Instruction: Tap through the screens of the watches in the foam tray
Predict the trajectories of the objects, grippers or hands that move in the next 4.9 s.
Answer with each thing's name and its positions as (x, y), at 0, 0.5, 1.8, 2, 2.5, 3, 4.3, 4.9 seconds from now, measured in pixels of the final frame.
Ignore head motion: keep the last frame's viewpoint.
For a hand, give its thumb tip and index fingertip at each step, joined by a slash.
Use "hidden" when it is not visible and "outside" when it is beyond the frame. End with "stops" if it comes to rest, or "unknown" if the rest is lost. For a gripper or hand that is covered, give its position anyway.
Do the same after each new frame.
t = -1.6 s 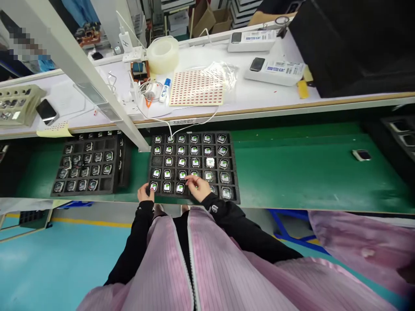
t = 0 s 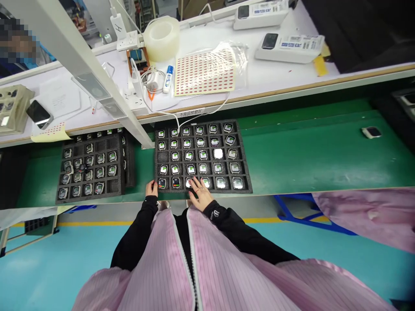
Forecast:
right hand: (190, 192)/(189, 179) (204, 192)/(202, 178) (224, 193)/(223, 179) (238, 191)/(237, 178) (239, 193)/(238, 179) (239, 182)/(246, 166) (218, 177)/(218, 165) (202, 179)/(201, 167)

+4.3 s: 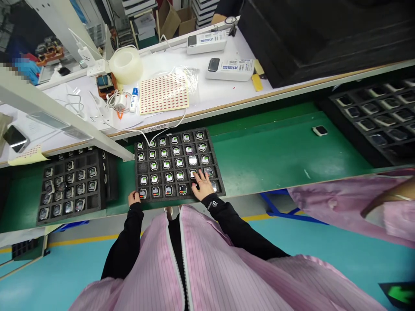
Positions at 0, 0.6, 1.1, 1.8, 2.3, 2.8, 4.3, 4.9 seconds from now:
left hand: (137, 190)/(135, 190) (137, 191)/(136, 191) (138, 189)/(137, 189) (137, 181)/(137, 181) stops
right hand: (193, 184)/(192, 173) (179, 188)/(177, 176) (178, 190)/(174, 179) (170, 190)/(168, 178) (156, 192)/(153, 180) (159, 188)/(156, 177) (155, 177)/(154, 167) (164, 177)/(163, 166)

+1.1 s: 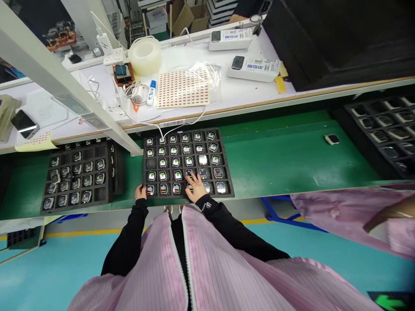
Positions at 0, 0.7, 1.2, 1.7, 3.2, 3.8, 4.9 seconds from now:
left hand: (144, 184)/(143, 184) (144, 176)/(143, 176) stops
right hand: (187, 187)/(184, 177) (179, 187)/(177, 174) (165, 188)/(162, 176) (168, 184)/(165, 172) (164, 173)/(163, 162) (173, 173)/(173, 163) (195, 169)/(196, 161)

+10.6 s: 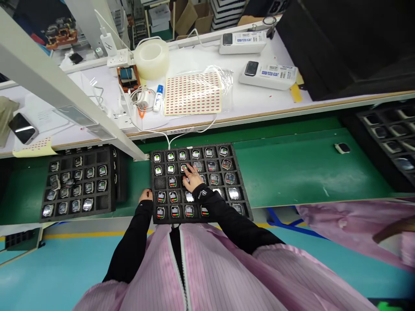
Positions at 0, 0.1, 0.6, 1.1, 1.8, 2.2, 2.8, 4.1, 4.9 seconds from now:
left hand: (152, 190)/(150, 191) (152, 190)/(150, 192) (151, 200)/(143, 191) (152, 200)/(142, 190) unknown
right hand: (184, 177)/(181, 167) (185, 176)/(182, 167) (172, 178)/(169, 169) (171, 178)/(168, 169) (161, 179)/(157, 170) (159, 169)/(156, 161) (167, 165)/(165, 158) (181, 164)/(182, 156) (195, 161)/(196, 154)

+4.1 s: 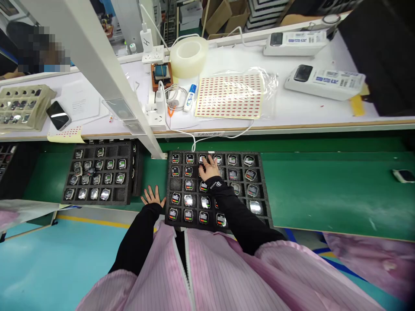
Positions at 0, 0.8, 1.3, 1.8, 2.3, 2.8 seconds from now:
right hand: (201, 166)/(202, 159) (216, 166)/(218, 158) (231, 165)/(231, 158) (244, 166)/(244, 159) (246, 164)/(247, 157) (278, 197)/(277, 191)

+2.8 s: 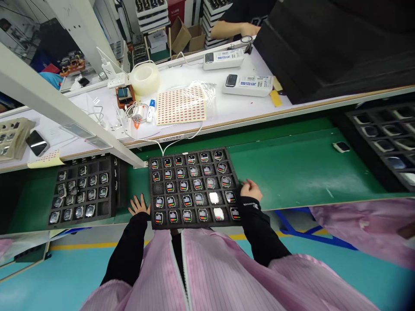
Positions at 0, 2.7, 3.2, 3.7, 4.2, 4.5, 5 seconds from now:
left hand: (149, 204)/(141, 196) (137, 208)/(131, 196) (147, 209)/(146, 208) (149, 206)/(148, 205) (149, 204)/(149, 204) (155, 205)/(152, 202) (159, 211)/(152, 203)
right hand: (247, 185)/(246, 180) (243, 194)/(245, 196) (187, 217)/(181, 211) (178, 232)/(175, 213) (177, 233)/(180, 215) (178, 235)/(180, 215) (176, 233)/(179, 214)

